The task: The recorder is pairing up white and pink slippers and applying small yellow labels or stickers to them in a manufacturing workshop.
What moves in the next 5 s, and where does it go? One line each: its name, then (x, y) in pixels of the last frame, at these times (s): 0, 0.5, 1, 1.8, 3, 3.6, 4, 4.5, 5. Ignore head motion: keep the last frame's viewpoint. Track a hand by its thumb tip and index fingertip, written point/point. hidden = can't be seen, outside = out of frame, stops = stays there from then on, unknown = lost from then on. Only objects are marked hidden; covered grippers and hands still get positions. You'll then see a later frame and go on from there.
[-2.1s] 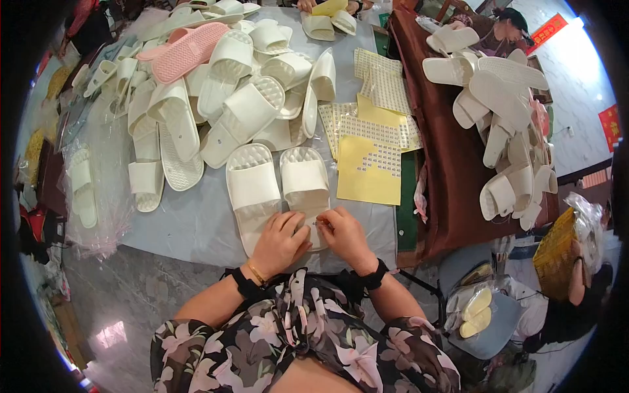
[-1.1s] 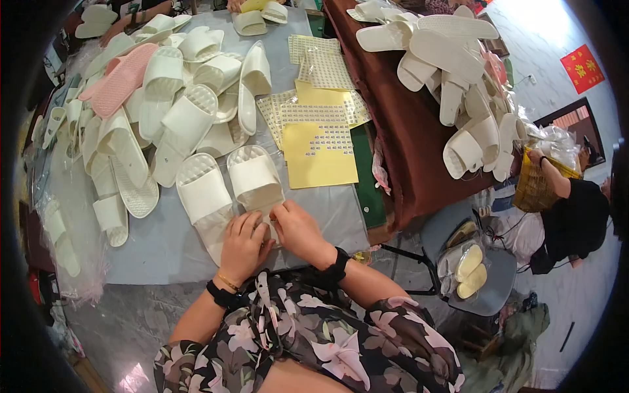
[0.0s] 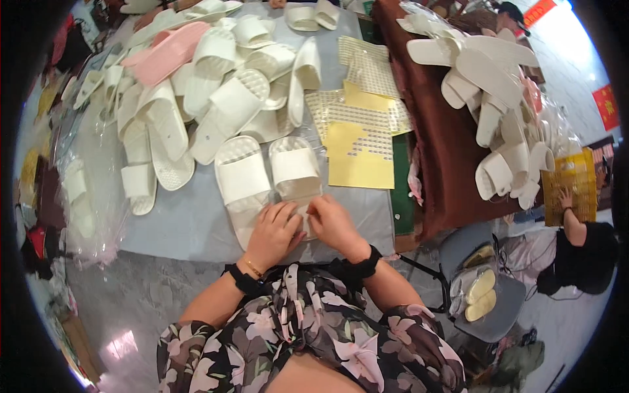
white slide slipper: (245, 187) (245, 187) (245, 187) (245, 187) (245, 187) (245, 187) (245, 187) (161, 157) (122, 59)
white slide slipper: (297, 180) (297, 180) (297, 180) (297, 180) (297, 180) (297, 180) (297, 184) (205, 167) (139, 46)
left hand: (299, 233)/(297, 217) (301, 233)/(298, 219) (303, 234)/(299, 218) (303, 234)/(299, 218) (303, 234)/(300, 218) (279, 226)/(273, 212) (302, 205)/(284, 188) (218, 179)/(188, 168) (141, 45)/(134, 43)
right hand: (311, 214)/(311, 208) (314, 216)/(312, 210) (311, 211)/(313, 208) (318, 207)/(320, 204) (311, 199)/(315, 192) (331, 205)/(335, 204) stops

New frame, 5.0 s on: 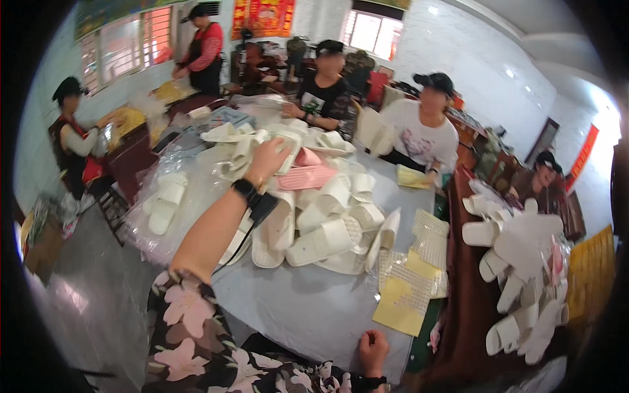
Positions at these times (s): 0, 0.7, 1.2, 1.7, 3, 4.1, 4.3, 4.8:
white slide slipper: (513, 331) (505, 328) (500, 325) (496, 314) (370, 302) (309, 328) (309, 328) (312, 317)
white slide slipper: hidden (525, 313) (523, 321) (522, 320) (414, 262) (336, 286) (334, 286) (350, 305)
left hand: (290, 150)/(283, 142) (298, 312)/(301, 298) (303, 307)/(304, 295) (304, 308)/(305, 299) (306, 322)/(315, 321) (288, 304)/(294, 308) (289, 304)/(296, 307) (296, 290)/(302, 292)
right hand: (366, 335)/(368, 334) (491, 333)/(503, 334) (499, 322)/(510, 330) (503, 318)/(499, 311) (378, 313)/(371, 299) (346, 311)/(348, 301) (350, 309)/(363, 285) (344, 341)/(368, 325)

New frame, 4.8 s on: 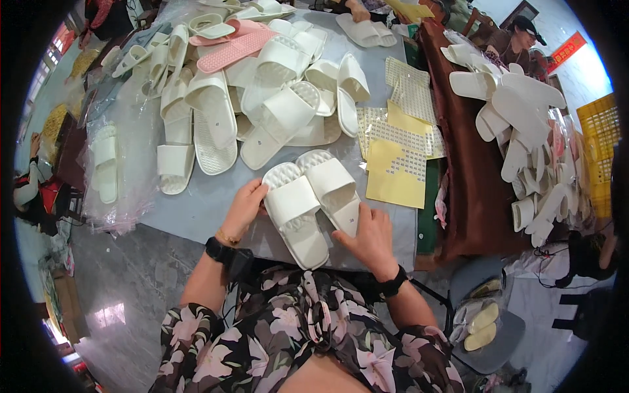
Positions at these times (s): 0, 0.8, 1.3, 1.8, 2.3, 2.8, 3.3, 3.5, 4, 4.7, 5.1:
white slide slipper: (296, 213) (294, 188) stops
white slide slipper: (333, 189) (334, 189) (339, 186) (345, 180) (339, 187) stops
left hand: (266, 187)/(274, 187) (333, 238)/(341, 218) (337, 248)/(340, 222) (340, 243)/(342, 216) (335, 249)/(336, 221) stops
right hand: (340, 234)/(362, 208) (351, 242)/(362, 212) (352, 237)/(362, 207) (354, 229)/(362, 200) (367, 217)/(371, 197) (395, 191)/(400, 179) (386, 205)/(394, 185) (388, 198)/(397, 177) (390, 205)/(393, 193) (385, 184)/(387, 177) (344, 224)/(344, 218)

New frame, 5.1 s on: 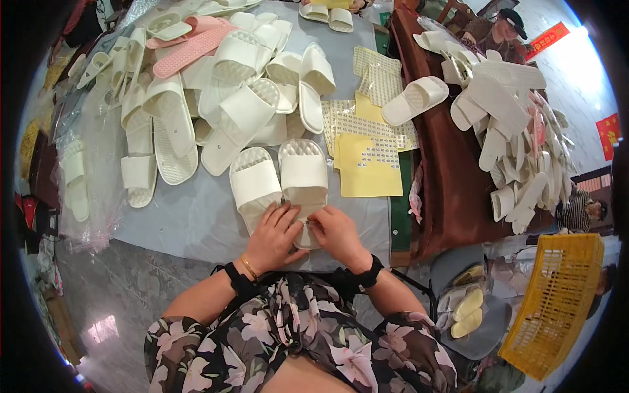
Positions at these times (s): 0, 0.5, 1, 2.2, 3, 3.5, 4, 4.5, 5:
left hand: (305, 250)/(300, 222) (301, 249)/(295, 224) (303, 248)/(297, 222) (305, 249)/(300, 222) (307, 238)/(305, 223) (306, 233)/(304, 229) (306, 230)/(304, 227) (294, 231)/(295, 219) (299, 213)/(296, 209)
right hand: (313, 225)/(313, 219) (306, 224)/(308, 219) (310, 221)/(310, 217) (313, 223)/(313, 219) (324, 232)/(320, 229) (317, 231)/(315, 222) (314, 228)/(314, 227) (322, 211)/(326, 211) (313, 205)/(316, 204)

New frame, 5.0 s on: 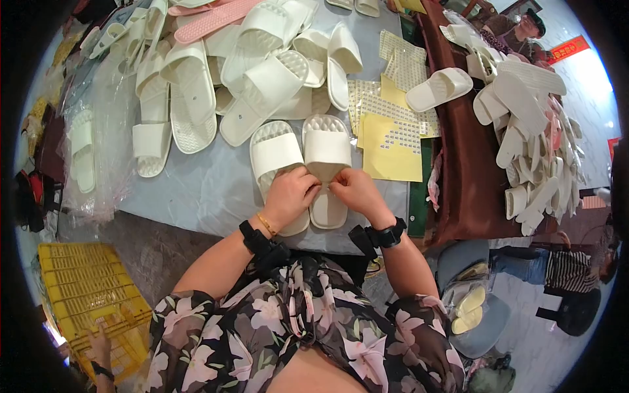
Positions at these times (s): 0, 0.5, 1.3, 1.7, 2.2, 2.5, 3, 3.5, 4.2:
white slide slipper: (278, 167) (278, 167) (278, 167) (278, 167) (278, 167) (278, 167) (278, 167) (277, 164) (226, 70)
white slide slipper: (327, 165) (327, 165) (327, 165) (327, 165) (327, 165) (327, 165) (327, 165) (331, 166) (274, 86)
right hand: (333, 184)/(336, 183) (334, 184)/(336, 182) (331, 186)/(335, 184) (328, 189)/(334, 187) (331, 184)/(340, 182) (329, 186)/(338, 185) (345, 187)/(354, 190) (350, 192)/(356, 196) (353, 196)/(358, 200)

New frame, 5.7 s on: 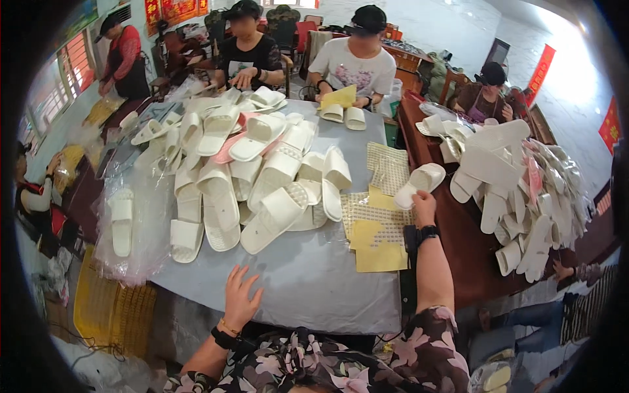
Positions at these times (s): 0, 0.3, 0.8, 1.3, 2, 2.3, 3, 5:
white slide slipper: (420, 186) (451, 173) (474, 227) (327, 246) (307, 255) (321, 249) (305, 266) (300, 263)
white slide slipper: hidden hidden (512, 157) (378, 251) (337, 268) (355, 263) (350, 268) (334, 270)
left hand: (260, 292)/(257, 278) (272, 292)/(270, 278) (297, 300)/(294, 275) (338, 279)/(331, 244) (313, 288)/(318, 271) (317, 287)/(307, 255) (299, 289)/(298, 274) (301, 305)/(305, 287)
right hand: (413, 195)/(417, 191) (459, 182)/(459, 178) (513, 228)/(512, 225) (405, 309)/(402, 309) (320, 317)/(328, 285) (325, 306)/(324, 288) (350, 291)/(344, 276) (380, 296)/(378, 291)

